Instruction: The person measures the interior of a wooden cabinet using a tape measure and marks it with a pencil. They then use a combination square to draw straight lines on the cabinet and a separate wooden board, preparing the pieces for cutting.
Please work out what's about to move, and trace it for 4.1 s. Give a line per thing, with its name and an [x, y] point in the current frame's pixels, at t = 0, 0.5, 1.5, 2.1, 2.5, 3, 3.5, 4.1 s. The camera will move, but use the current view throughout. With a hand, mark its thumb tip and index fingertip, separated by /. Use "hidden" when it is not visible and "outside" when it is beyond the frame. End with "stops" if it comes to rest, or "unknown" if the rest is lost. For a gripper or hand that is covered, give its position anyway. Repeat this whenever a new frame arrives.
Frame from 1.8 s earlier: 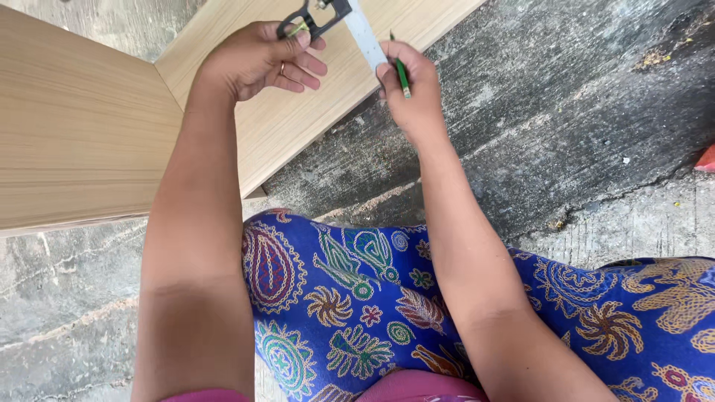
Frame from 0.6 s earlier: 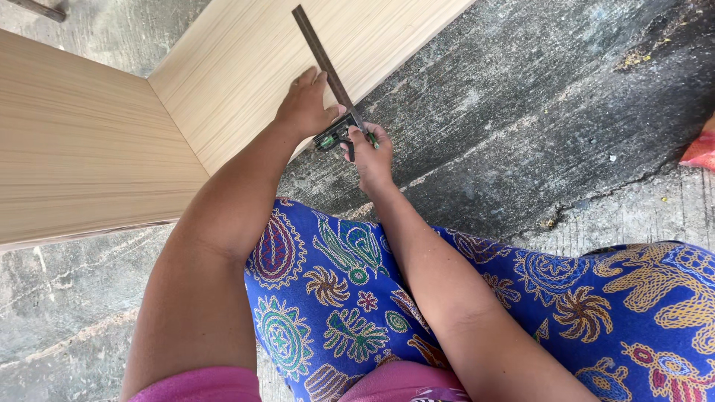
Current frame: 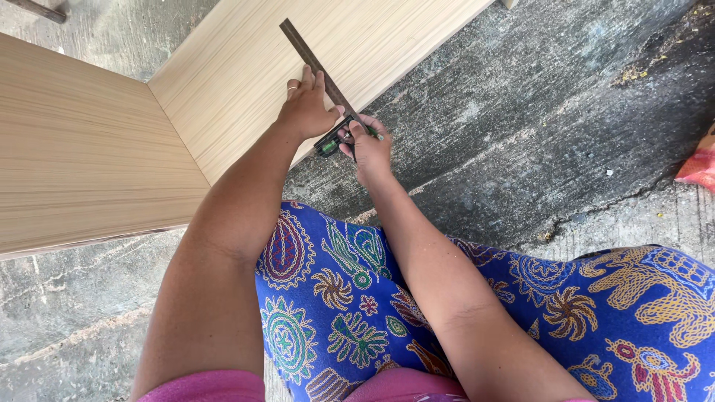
green pencil: [372, 132] [374, 134] [371, 129] [372, 129] [410, 131] [378, 108] [384, 108] [374, 138]
left hand: [343, 109]/[318, 71] [346, 116]/[315, 75] [344, 110]/[311, 69] [345, 108]/[310, 66] [345, 112]/[308, 68] [349, 113]/[310, 64] [349, 110]/[309, 62] [331, 90]/[292, 56]
right hand: [352, 121]/[356, 116] [353, 124]/[356, 120] [352, 121]/[353, 114] [350, 119]/[354, 114] [402, 105]/[394, 101] [363, 103]/[357, 102] [367, 111]/[362, 114] [353, 129]/[359, 125]

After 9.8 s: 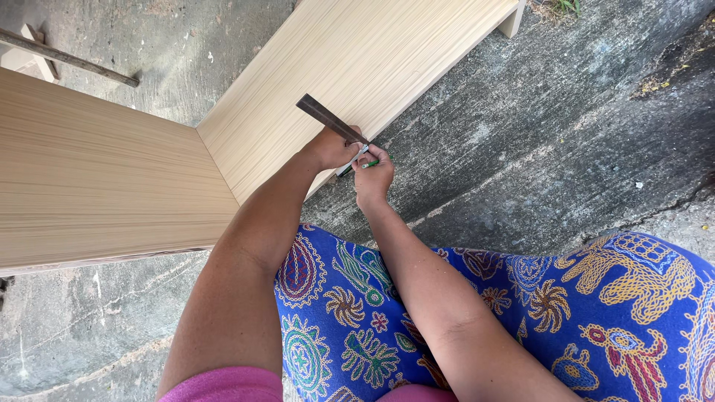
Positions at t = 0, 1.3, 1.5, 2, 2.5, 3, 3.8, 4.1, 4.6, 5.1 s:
combination square: [345, 131] [343, 141] [342, 141] [346, 141] [344, 141] [370, 124] outside hidden hidden hidden
green pencil: [372, 163] [394, 158] [391, 157] [391, 151] [412, 146] [408, 130] outside hidden hidden hidden
left hand: [358, 146]/[360, 145] [356, 154]/[353, 152] [355, 154]/[352, 153] [356, 151]/[354, 151] [355, 153]/[351, 153] [386, 139]/[386, 143] outside unknown
right hand: [361, 154]/[371, 145] [391, 152]/[386, 149] [381, 150]/[378, 149] [377, 146]/[372, 147] [406, 136]/[398, 133] [394, 117]/[388, 128] outside unknown

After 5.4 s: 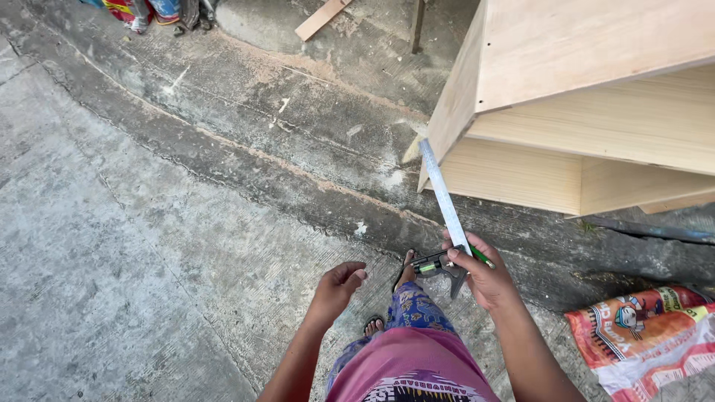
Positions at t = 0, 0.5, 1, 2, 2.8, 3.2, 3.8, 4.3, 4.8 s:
combination square: [455, 229] [425, 49] outside outside outside stops
green pencil: [479, 255] [444, 71] outside outside outside outside outside stops
left hand: [363, 271]/[365, 265] [380, 145]/[383, 143] [354, 50]/[359, 55] outside outside outside outside outside outside
right hand: [447, 249]/[448, 234] [419, 72]/[416, 58] outside outside outside outside outside outside outside

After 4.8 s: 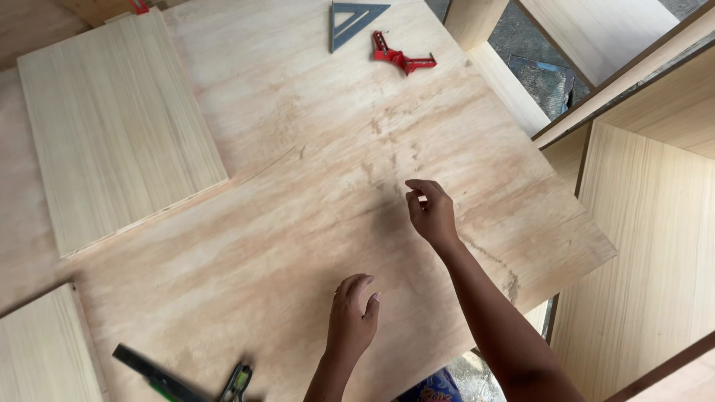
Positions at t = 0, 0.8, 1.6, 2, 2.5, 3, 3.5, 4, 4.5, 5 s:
red corner clamp: [399, 58] [398, 81] [313, 337] stops
light wood-grain board: [45, 357] [45, 357] [45, 357] [45, 357] [45, 357] outside outside outside outside outside
left hand: [376, 296]/[372, 279] [371, 249]/[370, 238] outside outside outside outside outside outside outside outside
right hand: [411, 194]/[407, 184] [393, 112]/[391, 96] [332, 368]/[320, 347] outside outside outside outside outside outside outside

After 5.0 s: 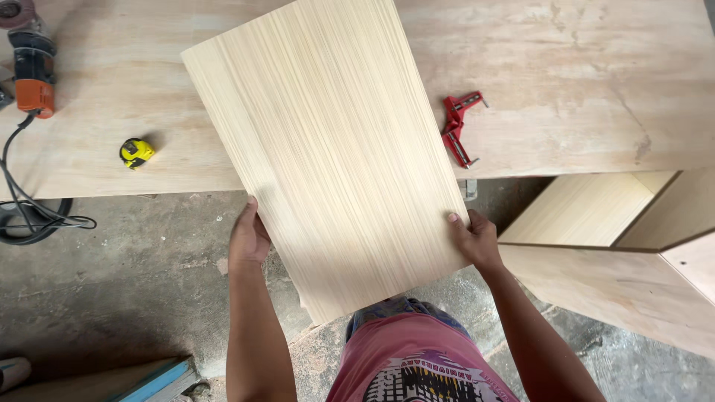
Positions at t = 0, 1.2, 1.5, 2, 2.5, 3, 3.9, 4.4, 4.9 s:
light wood-grain board: [333, 156] [497, 307] [468, 348] [434, 392] outside outside outside outside outside
left hand: [247, 199]/[259, 200] [342, 248]/[344, 243] [334, 279]/[338, 277] [298, 320]/[310, 307] [348, 361]/[365, 357] outside outside outside outside
right hand: [451, 216]/[454, 226] [637, 347]/[601, 352] [579, 388]/[548, 365] outside outside outside outside outside outside

